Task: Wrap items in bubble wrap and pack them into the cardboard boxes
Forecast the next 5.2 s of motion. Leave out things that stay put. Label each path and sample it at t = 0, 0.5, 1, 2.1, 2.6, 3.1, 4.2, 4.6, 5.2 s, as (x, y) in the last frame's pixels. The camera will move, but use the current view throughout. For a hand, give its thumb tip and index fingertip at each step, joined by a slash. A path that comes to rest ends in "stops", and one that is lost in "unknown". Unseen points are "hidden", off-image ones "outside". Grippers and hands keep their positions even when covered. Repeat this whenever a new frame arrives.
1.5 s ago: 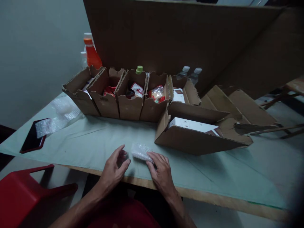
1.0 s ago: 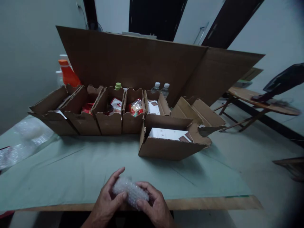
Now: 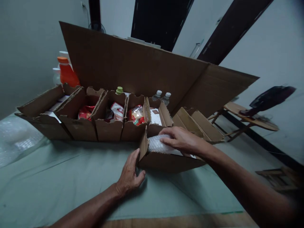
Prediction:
bubble wrap strip: (160, 143) (152, 140) (151, 147) (147, 147) (141, 176) (164, 176) hidden hidden hidden
cardboard box holding a white carton: (170, 157) (169, 156) (170, 157) (170, 155) (174, 184) (183, 169) (185, 155) (185, 147) (184, 136)
left hand: (141, 171)/(139, 150) (141, 172)/(141, 150) (141, 172)/(141, 150) (140, 166)/(132, 144) unknown
right hand: (161, 139)/(159, 141) (149, 139)/(145, 136) (147, 141)/(149, 145) (198, 174)/(200, 162) (182, 195)/(182, 188) (199, 177)/(199, 162) unknown

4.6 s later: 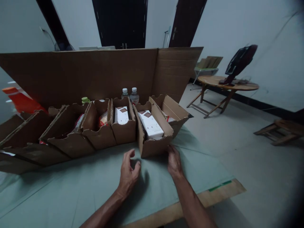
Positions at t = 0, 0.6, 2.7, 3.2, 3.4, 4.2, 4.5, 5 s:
cardboard box holding a white carton: (151, 135) (149, 124) (152, 121) (151, 120) (149, 121) (134, 119) stops
cardboard box holding a white carton: (123, 122) (123, 122) (123, 122) (123, 122) (123, 122) (123, 122) (121, 121) (124, 156)
white carton with brown squares: (122, 115) (122, 115) (122, 115) (122, 115) (122, 115) (122, 115) (122, 115) (128, 147)
left hand: (140, 162)/(138, 151) (139, 144)/(139, 141) (139, 142)/(138, 137) (140, 144)/(138, 137) (141, 151)/(141, 143) (116, 213)/(123, 192) (116, 213)/(119, 212) (96, 204)/(101, 201)

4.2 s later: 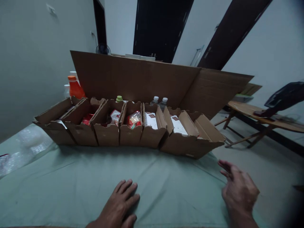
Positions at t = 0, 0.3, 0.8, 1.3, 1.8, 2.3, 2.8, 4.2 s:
cardboard box holding a white carton: (153, 127) (152, 127) (156, 161) (178, 192) (153, 170) (152, 172) (147, 172) (166, 158)
white carton with brown squares: (151, 121) (151, 121) (160, 154) (181, 180) (152, 163) (145, 166) (146, 168) (165, 148)
left hand: (131, 214)/(140, 196) (130, 213)/(133, 214) (120, 198)/(125, 196) (146, 178)/(143, 153) (116, 183)/(108, 158) (124, 185)/(120, 147) (123, 182)/(120, 148) (135, 172)/(135, 152)
right hand: (231, 165)/(225, 163) (158, 134)/(156, 124) (177, 179)/(165, 178) outside/(214, 223) (184, 187)/(182, 168) (150, 177)/(139, 152) (153, 178)/(141, 157) (178, 180)/(179, 171)

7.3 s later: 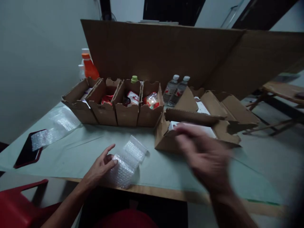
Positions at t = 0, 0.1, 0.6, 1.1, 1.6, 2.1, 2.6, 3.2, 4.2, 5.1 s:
bubble wrap strip: (127, 161) (128, 161) (126, 161) (129, 158) (134, 160) (139, 171) (144, 170) (145, 154) (141, 157) (137, 164)
left hand: (119, 157)/(115, 145) (118, 164)/(115, 148) (105, 161)/(112, 152) (122, 169)/(129, 159) (117, 166)/(120, 159) (104, 152)/(106, 150) (125, 160)/(135, 149) (133, 163)/(135, 149) (132, 176)/(138, 165) (129, 166)/(131, 154)
right hand: (164, 144)/(158, 139) (145, 152)/(141, 150) (155, 154)/(154, 154) (152, 165)/(149, 158) (170, 162)/(170, 158) (167, 179)/(166, 166) (146, 215)/(141, 208) (155, 184)/(151, 172) (149, 175)/(143, 171) (141, 174)/(140, 164)

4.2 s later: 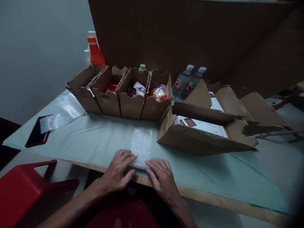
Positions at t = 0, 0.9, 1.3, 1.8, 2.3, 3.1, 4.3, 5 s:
cardboard box holding a white carton: (203, 133) (203, 133) (203, 133) (203, 133) (203, 133) (201, 134) (203, 135) (150, 130)
white carton with brown squares: (201, 126) (201, 126) (201, 126) (201, 126) (201, 126) (201, 126) (201, 126) (156, 127)
bubble wrap strip: (141, 150) (137, 156) (131, 158) (135, 159) (143, 156) (193, 118) (175, 125) (123, 123)
left hand: (131, 167)/(138, 157) (128, 157)/(132, 146) (130, 158)/(123, 143) (135, 156)/(134, 149) (144, 156)/(147, 154) (174, 131)/(179, 123) (160, 139)/(156, 122) (136, 143)/(127, 131)
right hand: (148, 168)/(143, 163) (140, 166)/(140, 157) (140, 164)/(138, 157) (156, 167)/(156, 153) (158, 177)/(160, 158) (209, 112)/(202, 114) (292, 147)/(284, 143) (179, 151)/(179, 143)

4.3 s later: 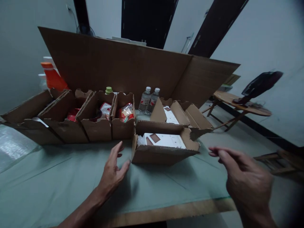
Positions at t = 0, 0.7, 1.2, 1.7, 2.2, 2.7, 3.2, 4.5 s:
cardboard box holding a white carton: (163, 146) (116, 154) (142, 168) (142, 153) (149, 139) (151, 120) (150, 116) (150, 116)
white carton with brown squares: (162, 141) (122, 148) (144, 161) (145, 145) (151, 130) (152, 110) (149, 110) (149, 110)
bubble wrap strip: (141, 141) (87, 151) (118, 172) (136, 162) (147, 143) hidden hidden hidden
cardboard box holding a snack bag: (123, 117) (123, 117) (123, 117) (123, 117) (123, 117) (123, 117) (125, 116) (149, 163)
left hand: (129, 159)/(123, 142) (102, 172)/(93, 159) (115, 204)/(105, 177) (139, 213)/(132, 182) (151, 189)/(149, 163) (154, 157)/(151, 138) (104, 176)/(108, 167) (113, 171)/(107, 151)
right hand: (210, 146)/(207, 143) (146, 169)/(146, 160) (160, 175)/(161, 164) (161, 143)/(162, 133) (166, 141)/(156, 136) (166, 142)/(159, 141) (128, 127)/(125, 117) (179, 199)/(180, 175)

